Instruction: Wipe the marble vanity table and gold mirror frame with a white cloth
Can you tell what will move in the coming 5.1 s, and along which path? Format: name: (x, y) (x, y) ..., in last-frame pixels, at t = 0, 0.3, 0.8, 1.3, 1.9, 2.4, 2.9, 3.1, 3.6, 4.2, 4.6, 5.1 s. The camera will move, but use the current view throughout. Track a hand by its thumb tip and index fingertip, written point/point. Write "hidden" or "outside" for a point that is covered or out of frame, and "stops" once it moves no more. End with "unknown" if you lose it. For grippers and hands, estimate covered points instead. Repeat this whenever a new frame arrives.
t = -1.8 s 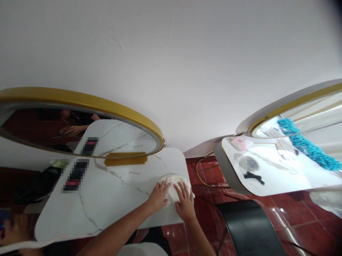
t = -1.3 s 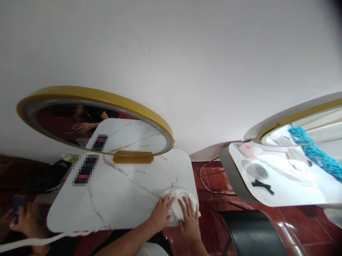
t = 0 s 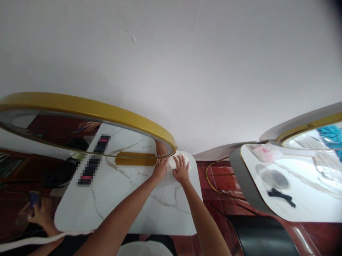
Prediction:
white cloth: (175, 162) (174, 166) (166, 187) (150, 220) (133, 193) (133, 182) (122, 219) (120, 220) (117, 195) (117, 183) (112, 198) (103, 226)
left hand: (166, 167)/(169, 156) (165, 172)/(168, 161) (158, 195)/(162, 181) (138, 239)/(145, 215) (122, 204)/(129, 189) (124, 191)/(131, 177) (109, 231)/(118, 212) (107, 233)/(116, 215) (108, 202)/(115, 188) (109, 189)/(115, 177) (102, 209)/(108, 194) (90, 236)/(100, 218)
right hand: (175, 169)/(175, 157) (176, 174)/(174, 161) (171, 197)/(168, 181) (153, 241)/(151, 217) (136, 207)/(136, 187) (139, 194)/(137, 175) (124, 237)/(126, 207) (124, 238)/(124, 210) (120, 206)/(120, 186) (121, 190)/(120, 174) (116, 210)/(114, 190) (106, 241)/(106, 216)

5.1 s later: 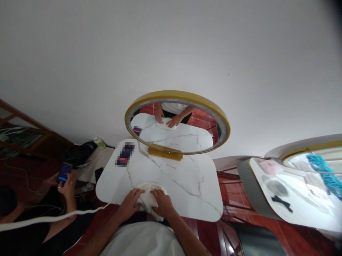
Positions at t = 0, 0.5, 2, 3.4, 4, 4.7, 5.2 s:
white cloth: (149, 198) (145, 176) (139, 188) (122, 185) (148, 190) (163, 187) (163, 169)
left hand: (138, 205)/(145, 192) (137, 181)/(143, 171) (130, 194)/(137, 182) (112, 193)/(119, 179) (140, 196)/(145, 182) (154, 195)/(160, 182) (156, 174)/(160, 164)
right hand: (154, 210)/(151, 191) (149, 185)/(149, 171) (145, 199)/(143, 183) (125, 199)/(124, 179) (153, 204)/(151, 184) (170, 201)/(166, 183) (167, 179)/(165, 165)

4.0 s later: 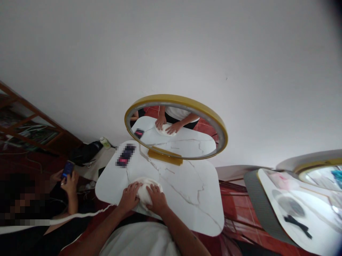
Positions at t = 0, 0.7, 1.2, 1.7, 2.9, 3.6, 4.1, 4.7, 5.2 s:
white cloth: (144, 193) (160, 191) (161, 172) (159, 184) (141, 174) (141, 171) (144, 189) (164, 201) (176, 203)
left hand: (135, 198)/(142, 184) (150, 198)/(156, 186) (153, 177)/(158, 168) (151, 190)/(156, 179) (134, 178)/(140, 169) (135, 175)/(140, 166) (136, 194)/(142, 182) (154, 207)/(160, 193) (167, 208)/(171, 194)
right hand: (148, 208)/(147, 186) (165, 206)/(162, 187) (164, 183)/(163, 169) (162, 197)/(162, 180) (142, 184)/(146, 169) (142, 181)/(146, 167) (144, 203)/(148, 183) (166, 218)/(168, 196) (180, 217)/(180, 198)

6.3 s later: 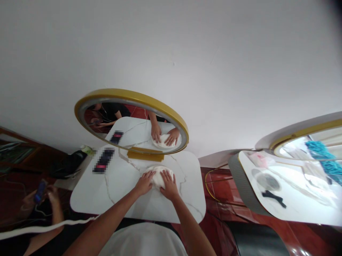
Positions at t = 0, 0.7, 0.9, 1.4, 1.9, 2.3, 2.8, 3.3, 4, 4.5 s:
white cloth: (158, 178) (174, 205) (175, 200) (178, 165) (182, 157) (187, 161) (191, 186) (190, 208) (157, 205) (125, 204)
left hand: (150, 185)/(155, 172) (165, 217)/(171, 199) (166, 209)/(171, 193) (171, 170)/(174, 160) (174, 160)/(177, 151) (182, 166)/(183, 157) (184, 195)/(186, 182) (183, 220)/(185, 202) (148, 219)/(153, 201) (116, 214)/(124, 198)
right hand: (162, 188)/(162, 172) (179, 220)/(177, 200) (179, 213)/(178, 194) (181, 173)/(181, 161) (184, 163)/(184, 152) (192, 168)/(190, 156) (197, 198)/(194, 182) (196, 223)/(193, 202) (161, 218)/(160, 199) (125, 218)/(130, 197)

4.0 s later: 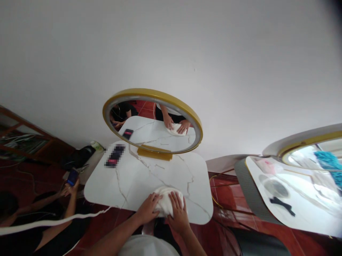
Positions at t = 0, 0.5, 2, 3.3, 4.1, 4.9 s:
white cloth: (167, 201) (137, 197) (143, 178) (162, 188) (166, 167) (161, 189)
left hand: (159, 214)/(163, 197) (128, 206)/(136, 192) (134, 184)/(141, 173) (156, 195)/(161, 182) unknown
right hand: (171, 214)/(170, 195) (138, 210)/(142, 191) (144, 187)/(146, 172) (164, 200)/(165, 183) (167, 176)/(169, 163) (164, 202)/(163, 184)

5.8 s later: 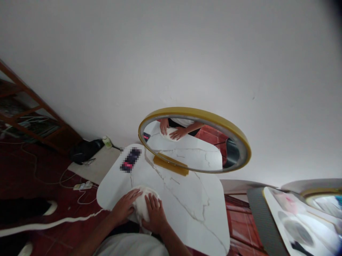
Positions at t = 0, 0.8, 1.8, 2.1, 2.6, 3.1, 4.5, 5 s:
white cloth: (142, 205) (146, 173) (145, 194) (156, 205) (152, 201) (124, 194) (159, 206) (165, 186)
left hand: (134, 206)/(143, 192) (145, 166)/(151, 161) (137, 195)/(147, 182) (144, 211)/(153, 197) (146, 208)/(154, 198) (117, 200)/(125, 190) (151, 212)/(160, 201) (158, 190)/(166, 182)
right hand: (142, 221)/(147, 197) (143, 186)/(152, 172) (150, 211)/(152, 190) (162, 220)/(160, 198) (153, 215)/(156, 196) (124, 206)/(128, 187) (163, 222)/(165, 203) (168, 197)/(170, 182)

